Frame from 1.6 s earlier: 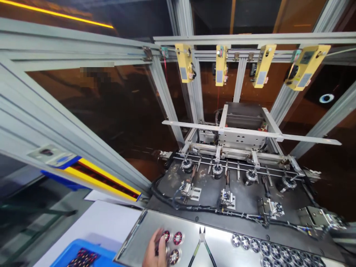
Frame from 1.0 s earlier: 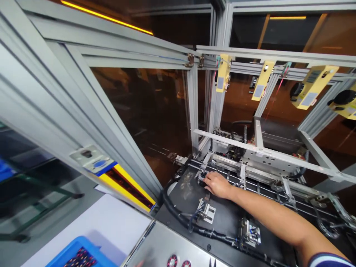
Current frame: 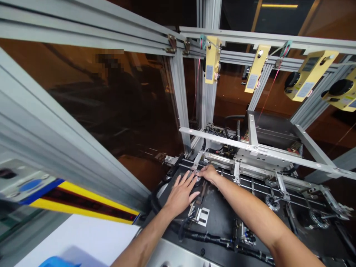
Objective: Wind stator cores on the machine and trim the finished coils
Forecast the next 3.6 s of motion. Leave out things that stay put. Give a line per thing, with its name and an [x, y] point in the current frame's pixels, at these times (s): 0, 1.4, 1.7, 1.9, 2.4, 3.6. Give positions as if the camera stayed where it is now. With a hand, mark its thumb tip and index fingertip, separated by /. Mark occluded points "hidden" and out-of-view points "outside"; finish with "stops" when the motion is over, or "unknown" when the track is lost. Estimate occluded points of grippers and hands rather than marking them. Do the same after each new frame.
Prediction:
left hand: [196, 192]/[198, 178] [230, 221]/[233, 206] [228, 211]/[233, 194] [230, 209]/[234, 191] [227, 209]/[234, 191] [270, 221]/[271, 204]
right hand: [196, 171]/[199, 170] [231, 186]/[233, 183] [232, 176]/[234, 175] [230, 181]/[231, 181] [260, 193]/[261, 193] [267, 190]/[268, 187]

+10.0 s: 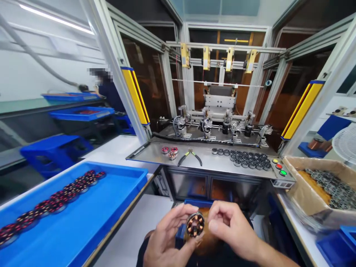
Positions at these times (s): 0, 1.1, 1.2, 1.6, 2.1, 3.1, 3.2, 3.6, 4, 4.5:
copper-wound stator core: [195, 225] [198, 205] [197, 205] [201, 204] [198, 206] [200, 209] [201, 210] [202, 215] stops
left hand: [195, 233]/[181, 207] [198, 210]/[188, 188] [199, 207]/[189, 186] [200, 210]/[195, 190] [201, 215]/[192, 189] [207, 218]/[202, 200] [207, 217]/[201, 200] [207, 224]/[202, 204] [208, 225]/[206, 204] [207, 225]/[203, 206]
right hand: [204, 223]/[210, 226] [192, 236]/[190, 237] [194, 241]/[193, 242] [212, 205]/[211, 216] [206, 224]/[212, 233] [210, 214]/[214, 222] [211, 213]/[214, 221] [214, 208]/[213, 219] [208, 210]/[211, 213] [214, 204]/[215, 215]

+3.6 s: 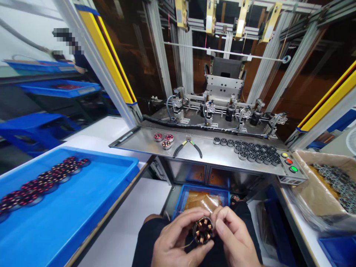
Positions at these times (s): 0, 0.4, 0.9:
right hand: [219, 222]/[218, 232] [213, 229]/[216, 229] [220, 219]/[221, 230]

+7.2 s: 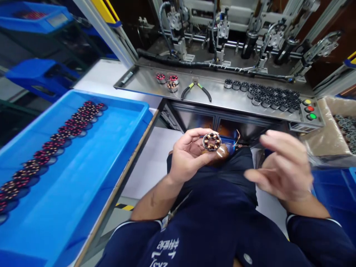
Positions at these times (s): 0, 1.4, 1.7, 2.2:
copper-wound stator core: [211, 142] [226, 140] [226, 149] [226, 141]
left hand: [218, 155]/[209, 133] [226, 156]/[217, 133] [208, 126]/[231, 143] [227, 155]/[218, 134]

